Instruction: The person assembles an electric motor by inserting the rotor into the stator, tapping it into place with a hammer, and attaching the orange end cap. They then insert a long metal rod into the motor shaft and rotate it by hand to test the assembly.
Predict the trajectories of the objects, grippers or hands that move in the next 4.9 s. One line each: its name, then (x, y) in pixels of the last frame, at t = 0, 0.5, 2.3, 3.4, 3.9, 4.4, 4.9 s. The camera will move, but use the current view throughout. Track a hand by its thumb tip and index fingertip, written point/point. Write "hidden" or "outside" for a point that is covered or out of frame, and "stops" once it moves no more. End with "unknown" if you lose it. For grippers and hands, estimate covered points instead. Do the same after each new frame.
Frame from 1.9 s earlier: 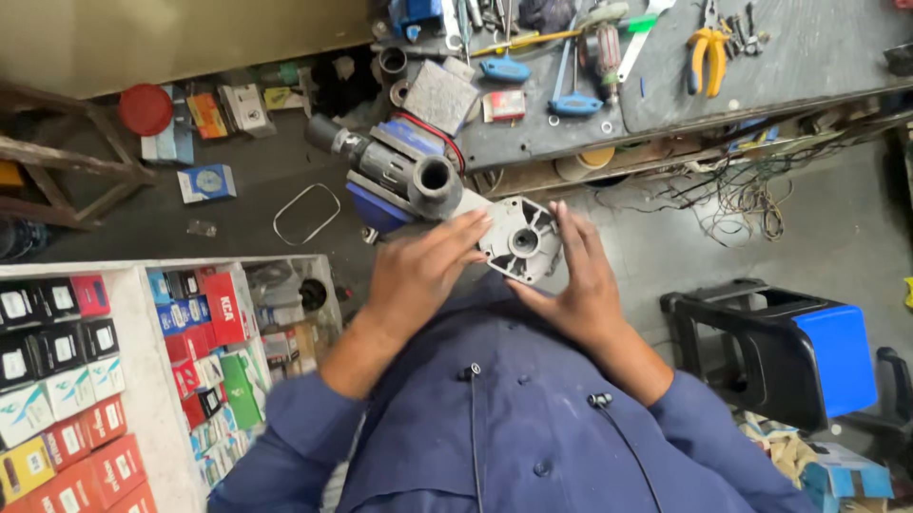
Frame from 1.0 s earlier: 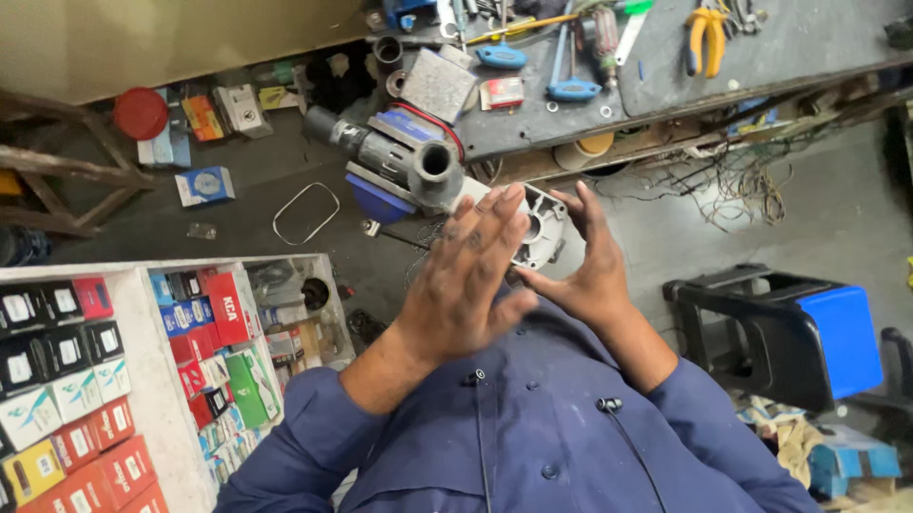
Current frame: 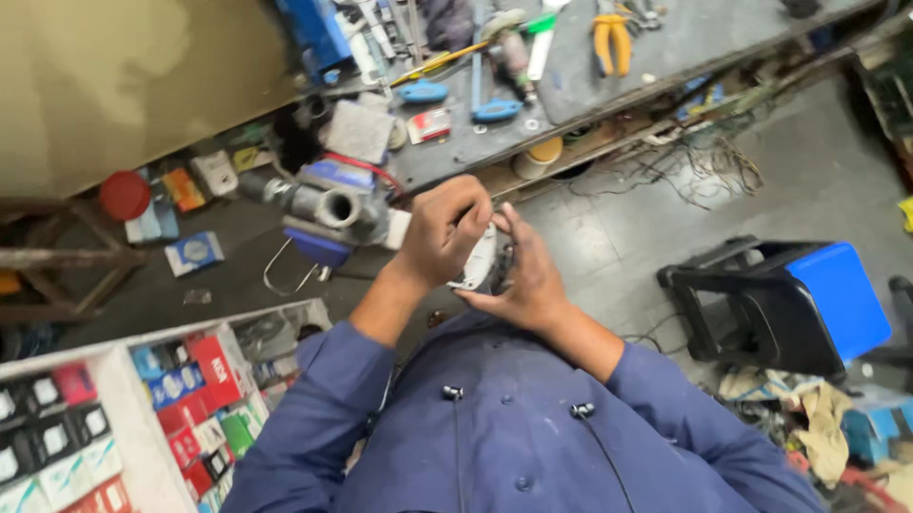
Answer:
red-faced mallet with metal handle: hidden outside hidden (375, 284) (399, 285) (386, 284) (396, 288)
left hand: (495, 203)/(488, 205) (473, 267)/(531, 199) (556, 268)/(572, 164) (391, 353)/(362, 295) (395, 346)/(381, 289) (390, 347)/(374, 291) (394, 349)/(383, 298)
right hand: (463, 292)/(512, 205) (731, 81)/(788, 30) unknown

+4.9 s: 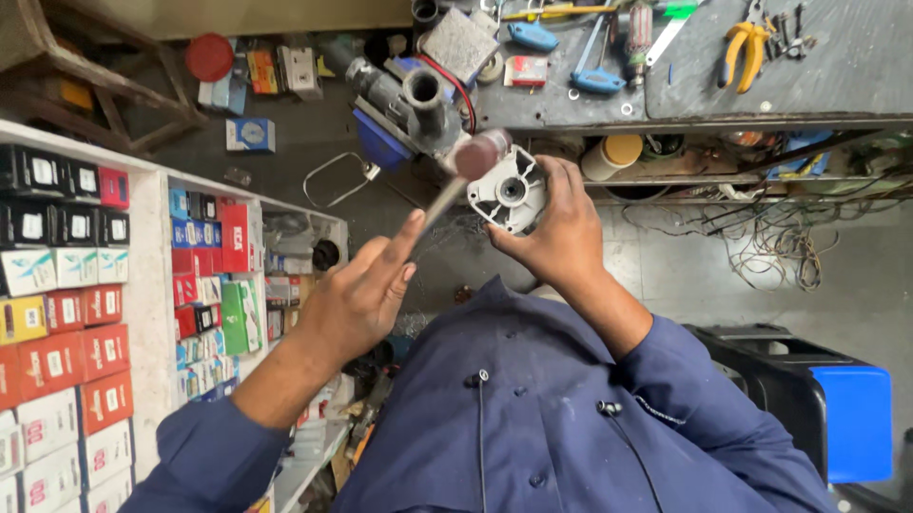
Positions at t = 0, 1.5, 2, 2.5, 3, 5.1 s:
red-faced mallet with metal handle: (447, 200) (445, 200) (388, 242) (354, 275) (368, 280) outside
left hand: (414, 269)/(425, 213) (417, 265)/(407, 215) (376, 302)/(353, 263) (358, 332)/(333, 298) (373, 335)/(346, 299) unknown
right hand: (494, 228)/(538, 157) (507, 235)/(550, 161) (477, 216)/(485, 147) (476, 244)/(461, 194) (555, 151)/(546, 97) outside

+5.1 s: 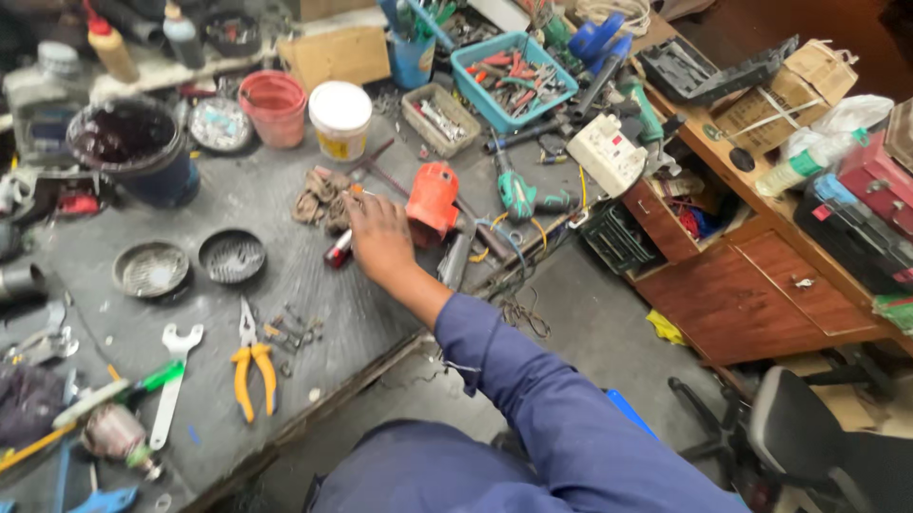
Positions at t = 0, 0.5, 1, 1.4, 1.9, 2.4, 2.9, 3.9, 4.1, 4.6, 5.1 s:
red-faced mallet with metal handle: (352, 251) (370, 262) (386, 273) stops
dirty brown rag: (324, 200) (345, 225) (343, 383) (378, 379) (352, 367) (370, 379) (337, 193) stops
motor rotor with white fan: (114, 430) (114, 430) (114, 430) (114, 430) (114, 430) (114, 430) (114, 430) (54, 418) outside outside outside
right hand: (356, 229)/(346, 196) (369, 233)/(365, 228) (371, 376)/(354, 360) (371, 346)/(358, 356) (377, 310)/(313, 372) (363, 405)/(337, 405) (327, 271)/(321, 246) (235, 440)/(230, 375) outside/(150, 504) outside outside

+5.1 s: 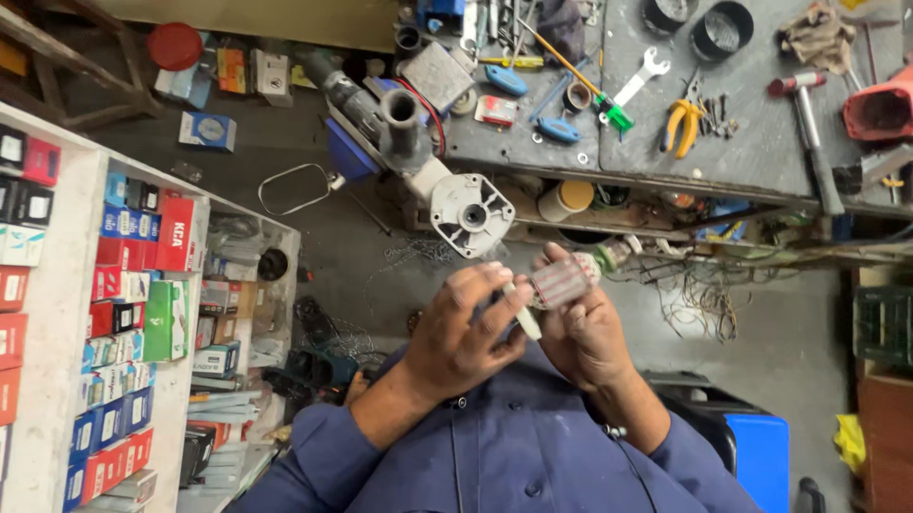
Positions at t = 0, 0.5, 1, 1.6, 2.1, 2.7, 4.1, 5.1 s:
motor rotor with white fan: (559, 282) (534, 292) (528, 281) (541, 254) (504, 192) (485, 200) (466, 213) (466, 213)
left hand: (522, 322)/(528, 289) (501, 330)/(477, 309) (502, 328)/(476, 298) (446, 280)/(419, 267) (495, 266)/(419, 171) (493, 256)/(409, 164) (493, 254)/(416, 168) (494, 258)/(419, 166)
right hand: (573, 311)/(554, 251) (552, 312)/(534, 258) (543, 301)/(522, 259) (542, 277)/(547, 236) (498, 215)/(518, 168) (481, 224)/(494, 176) (491, 200)/(512, 107) (432, 148)/(441, 102)

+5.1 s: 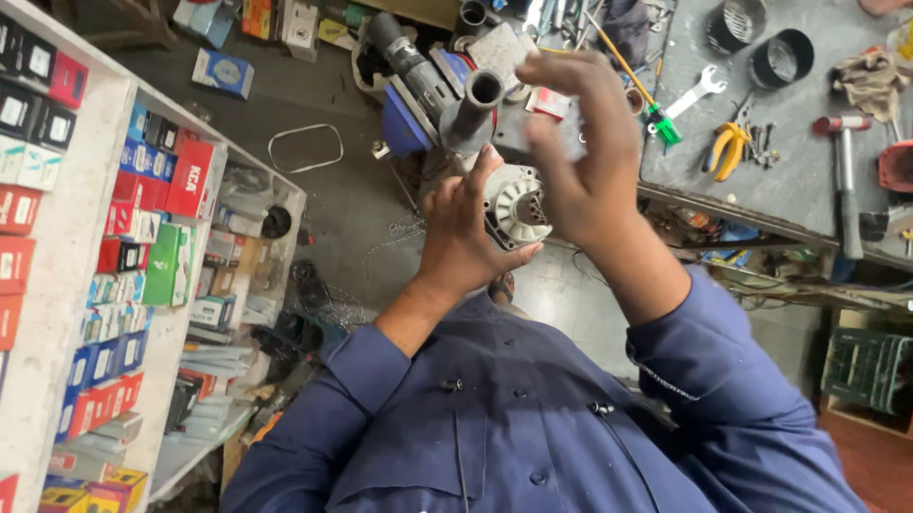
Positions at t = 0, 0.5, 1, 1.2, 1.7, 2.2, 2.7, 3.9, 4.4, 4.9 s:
orange motor housing with black handle: (897, 167) (897, 167) (897, 167) (897, 167) (897, 167) (897, 167) (897, 167) (908, 159) outside outside
left hand: (537, 254)/(483, 150) (538, 256)/(476, 154) (534, 256)/(477, 155) (535, 256)/(478, 156) (534, 254)/(481, 157) (530, 254)/(491, 161) (520, 256)/(488, 171) (512, 248)/(485, 167) (532, 245)/(477, 176) (522, 239)/(497, 165)
right hand: (528, 137)/(539, 90) (542, 224)/(554, 185) (538, 224)/(553, 187) (539, 225)/(552, 187) (535, 226)/(550, 185) (567, 306)/(589, 228) outside outside outside outside

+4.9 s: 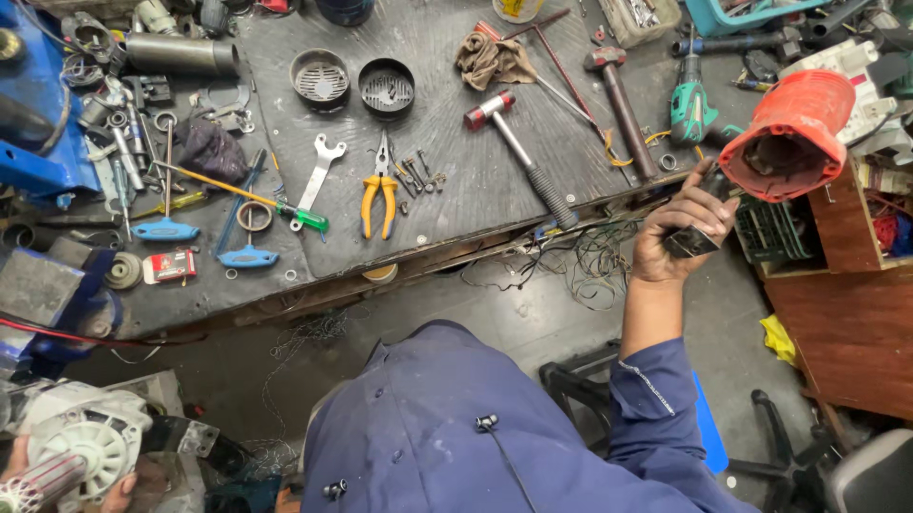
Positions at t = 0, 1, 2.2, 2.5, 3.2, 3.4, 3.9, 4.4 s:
orange motor housing with black handle: (789, 135) outside outside outside outside outside outside outside
left hand: (147, 455)/(15, 435) outside outside outside outside outside outside outside
right hand: (739, 203)/(708, 166) (341, 433)/(356, 420) outside/(179, 495) outside outside/(157, 468) outside/(158, 467) outside/(158, 454) (145, 501)/(170, 433)

